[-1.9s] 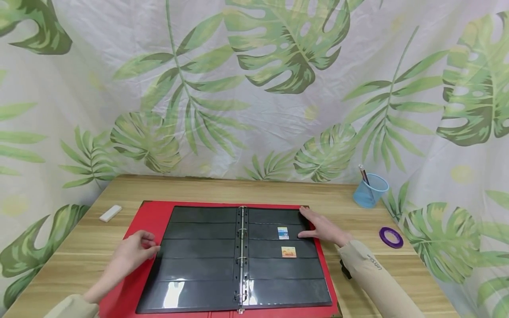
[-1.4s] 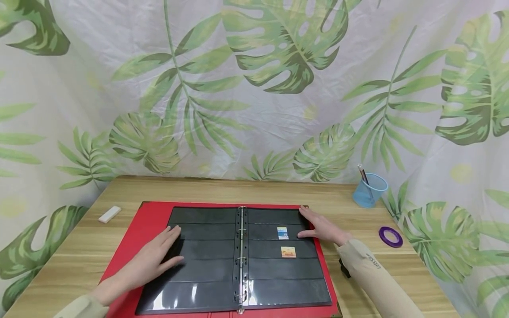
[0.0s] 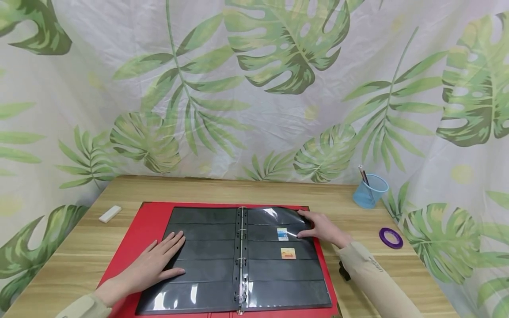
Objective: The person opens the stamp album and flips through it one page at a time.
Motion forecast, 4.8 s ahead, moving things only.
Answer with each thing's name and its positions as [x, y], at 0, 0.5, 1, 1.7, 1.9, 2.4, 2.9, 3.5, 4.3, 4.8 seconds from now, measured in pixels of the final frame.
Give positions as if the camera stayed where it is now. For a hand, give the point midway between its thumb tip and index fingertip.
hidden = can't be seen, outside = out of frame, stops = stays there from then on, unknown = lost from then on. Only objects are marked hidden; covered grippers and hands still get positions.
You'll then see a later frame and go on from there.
black album page with blue and orange stamps: [285, 256] [286, 254] [287, 249] [280, 237] [274, 234] [262, 231] [252, 232] [224, 238] [197, 246] [193, 252]
right hand: [287, 222] [295, 208] [296, 199] [282, 174] [272, 169] [253, 164] [233, 163] [222, 166] [263, 203] [283, 218]

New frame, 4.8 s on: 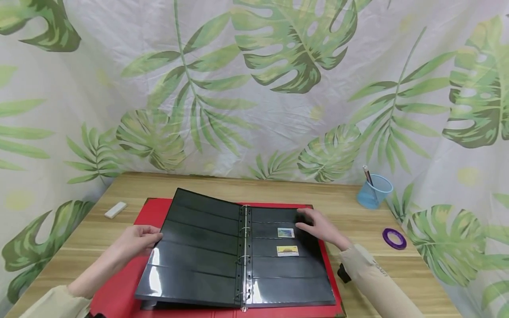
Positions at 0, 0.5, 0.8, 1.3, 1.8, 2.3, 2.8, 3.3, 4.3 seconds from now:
black album page with teal and yellow stamps: [289, 256] [289, 256] [289, 256] [289, 256] [289, 256] [289, 256] [291, 255] [291, 256] [291, 246]
left hand: [155, 234] [155, 247] [154, 249] [157, 244] [178, 250] unknown
right hand: [287, 217] [290, 220] [291, 220] [290, 221] [291, 221] [291, 222] [290, 224] [292, 219] [299, 192]

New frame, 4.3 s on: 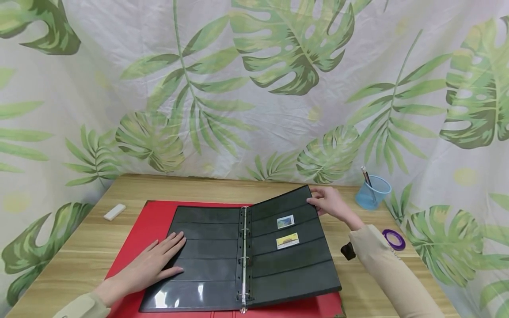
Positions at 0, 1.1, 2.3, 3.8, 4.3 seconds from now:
black album page with teal and yellow stamps: [289, 246] [267, 231] [241, 232] [198, 249] [198, 254]
right hand: [298, 193] [261, 164] [229, 163] [270, 232] [270, 232]

